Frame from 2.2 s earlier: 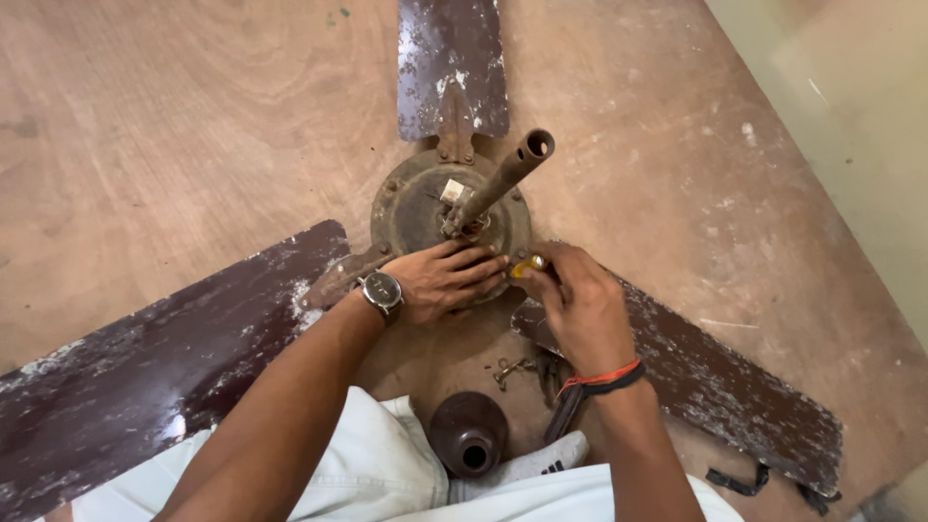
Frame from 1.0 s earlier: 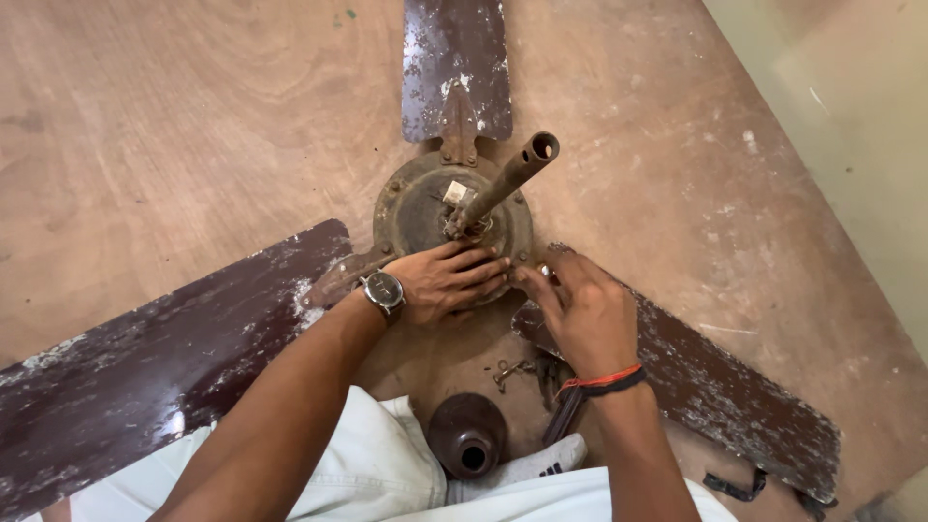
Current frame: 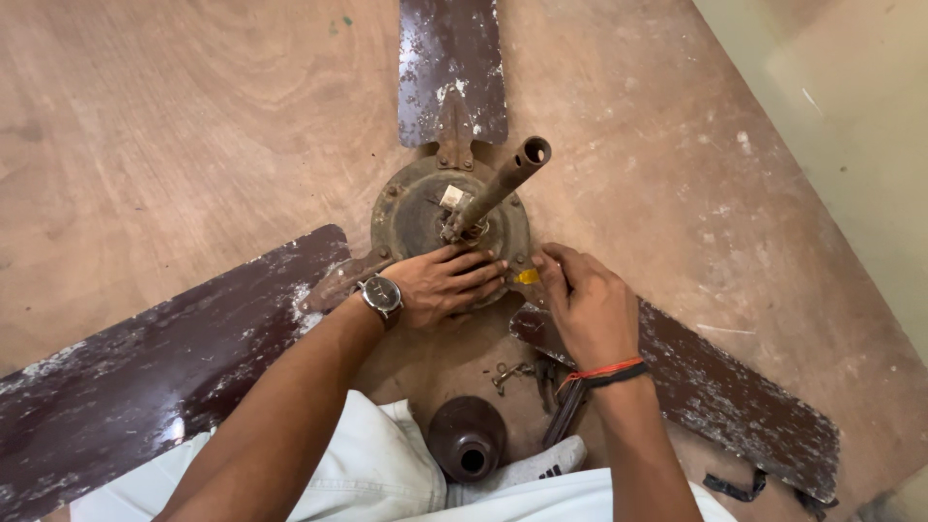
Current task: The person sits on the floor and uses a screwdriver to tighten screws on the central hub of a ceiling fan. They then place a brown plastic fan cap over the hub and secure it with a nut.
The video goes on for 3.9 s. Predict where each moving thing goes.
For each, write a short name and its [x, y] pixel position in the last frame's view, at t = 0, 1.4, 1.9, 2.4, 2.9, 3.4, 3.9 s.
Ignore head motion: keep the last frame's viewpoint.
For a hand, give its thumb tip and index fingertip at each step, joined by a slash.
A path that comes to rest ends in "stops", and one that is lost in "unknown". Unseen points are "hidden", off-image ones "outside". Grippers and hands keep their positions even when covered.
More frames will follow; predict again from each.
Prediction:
right hand: [542, 257]/[547, 248] [526, 271]/[555, 267] [523, 269]/[538, 259] [511, 263]/[539, 257] [531, 270]/[540, 257] [524, 264]/[544, 258] [517, 269]/[530, 253]

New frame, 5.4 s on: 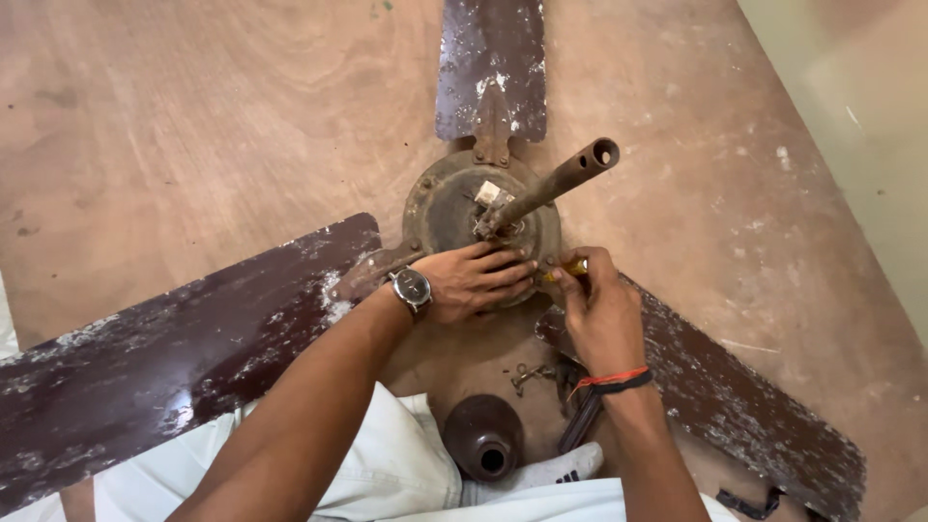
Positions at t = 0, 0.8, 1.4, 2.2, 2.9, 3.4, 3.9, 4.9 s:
yellow screwdriver: [566, 270] [584, 276] [543, 402] [497, 414] [476, 417] [468, 453] [469, 488] [469, 488]
brown ribbed plastic tube: [579, 422] [579, 422] [579, 422] [579, 422] [651, 404] [605, 428] [570, 443] [468, 453]
left hand: [489, 312]/[531, 281] [495, 313]/[536, 281] [500, 341]/[523, 290] [474, 348]/[485, 332] [471, 349]/[479, 325] [469, 351]/[478, 327] [481, 327]/[494, 304] [499, 345]/[507, 295]
right hand: [561, 268]/[573, 256] [592, 256]/[601, 254] [549, 349]/[557, 333] [563, 343]/[574, 330] [620, 361]/[630, 351] [617, 353]/[621, 348] [576, 364]/[583, 330] [560, 346]/[528, 353]

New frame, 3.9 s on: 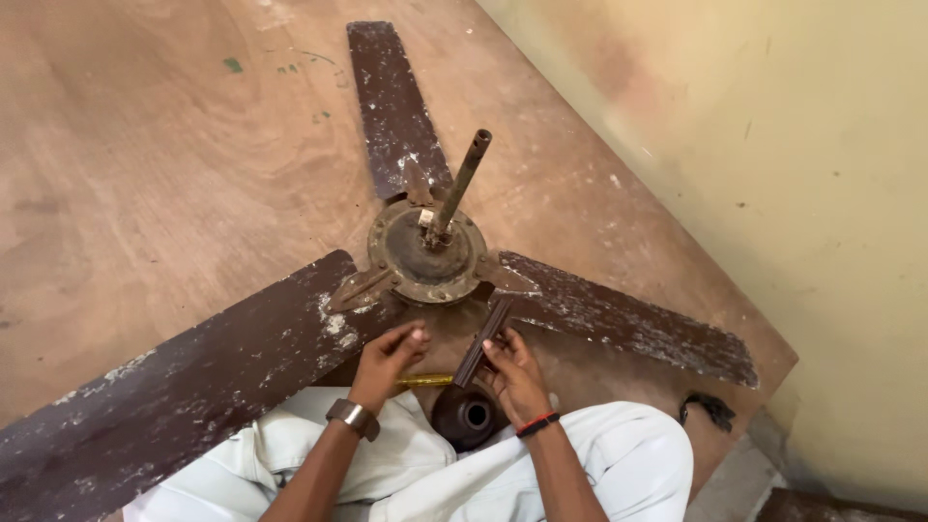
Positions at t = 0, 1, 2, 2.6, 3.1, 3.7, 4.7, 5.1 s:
brown ribbed plastic tube: [481, 342] [432, 332] [432, 328] [447, 330] [467, 337] [454, 325] [478, 299] [572, 178]
left hand: [418, 334]/[424, 323] [432, 332]/[431, 305] [429, 329]/[436, 316] [448, 348]/[444, 316] [457, 359]/[456, 328] [450, 346]/[445, 312] [384, 306]/[412, 306] [366, 299]/[376, 290]
right hand: [491, 346]/[491, 327] [474, 328]/[455, 344] [468, 348]/[463, 344] [459, 352]/[474, 323] [491, 333]/[500, 310] [464, 321]/[478, 285] [511, 300]/[503, 300] [609, 181]/[597, 183]

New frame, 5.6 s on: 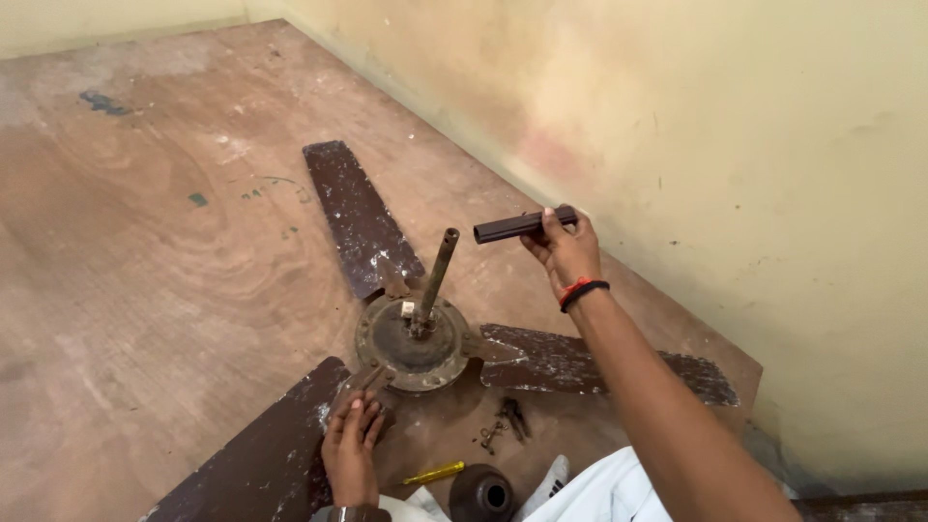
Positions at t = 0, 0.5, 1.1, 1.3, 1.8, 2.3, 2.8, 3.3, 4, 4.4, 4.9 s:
brown ribbed plastic tube: [525, 225] [510, 206] [488, 198] [472, 205] [424, 280] stops
brown plastic fan cap: [481, 494] [481, 494] [481, 494] [481, 494] [481, 494] [481, 494] [474, 494] [460, 422] [448, 406] [440, 428] [426, 415]
left hand: [354, 403]/[358, 393] [356, 406]/[362, 395] [355, 409]/[362, 399] [355, 410]/[360, 399] [354, 411]/[361, 398] [388, 429]/[387, 419] [404, 450]/[400, 440] [410, 445]/[406, 414] [419, 444]/[399, 408] [405, 441]/[391, 415] [427, 461]/[373, 400]
right hand: [550, 212]/[555, 208] [524, 190]/[545, 162] [494, 182]/[514, 141] [475, 194]/[494, 143] [493, 221]/[521, 180] [467, 435]/[467, 416] [468, 501]/[464, 456] [477, 409]/[462, 393] [486, 394]/[465, 380] [464, 427]/[451, 382] [466, 408]/[454, 387]

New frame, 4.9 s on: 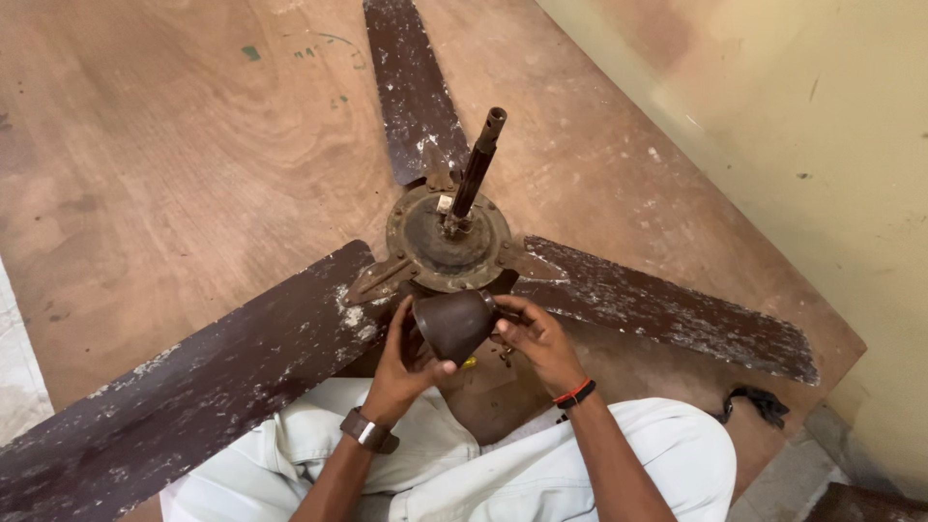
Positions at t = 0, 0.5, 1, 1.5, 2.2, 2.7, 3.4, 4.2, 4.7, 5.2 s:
brown plastic fan cap: [454, 325] [467, 327] [472, 335] [480, 366] [536, 292] [543, 282] [517, 235] [516, 111] [509, 157] [502, 160]
left hand: [451, 368]/[410, 297] [440, 348]/[428, 304] [453, 363]/[436, 320] [485, 411]/[463, 321] [516, 330]/[480, 258] [499, 300]/[482, 251] [518, 273]/[478, 183] [530, 149]/[469, 62] [522, 189]/[467, 111] [515, 189]/[459, 115]
right hand: [502, 326]/[496, 301] [509, 326]/[512, 289] [503, 325]/[505, 299] [492, 348]/[477, 317] [558, 302]/[544, 272] [529, 314]/[566, 267] [546, 317]/[577, 267] [506, 325]/[508, 314] [496, 331]/[497, 320] [488, 339]/[493, 326]

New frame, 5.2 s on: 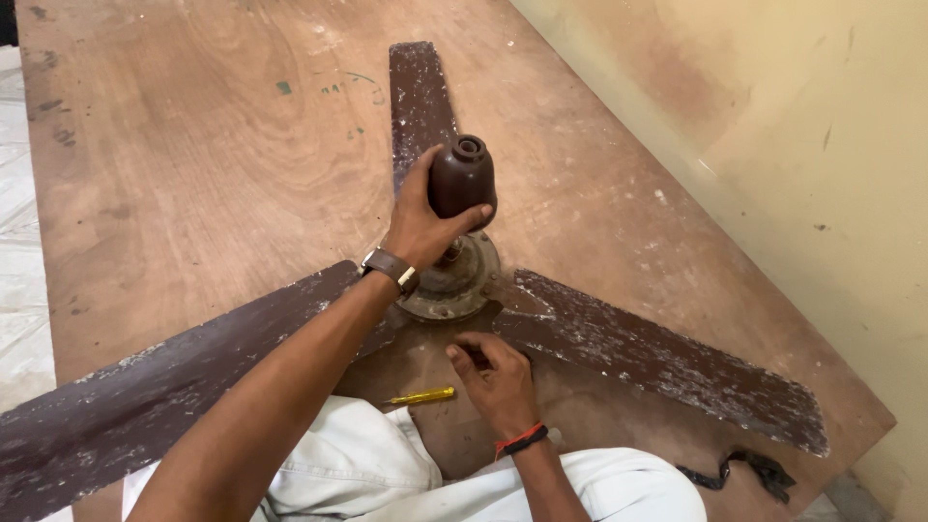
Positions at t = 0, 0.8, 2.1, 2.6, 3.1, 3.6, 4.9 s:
brown plastic fan cap: [463, 183] [457, 206] [455, 202] [456, 202] [456, 212] [457, 210] [454, 231]
left hand: [486, 212]/[439, 143] [480, 232]/[437, 171] [477, 231]/[432, 166] [480, 234]/[434, 167] [479, 242]/[435, 173] [477, 239]/[434, 173] [473, 253]/[433, 189]
right hand: [450, 350]/[461, 340] [439, 356]/[449, 343] [432, 360]/[443, 346] [437, 360]/[445, 349] [443, 364]/[449, 355] [442, 363]/[448, 354] [458, 250]/[466, 228]

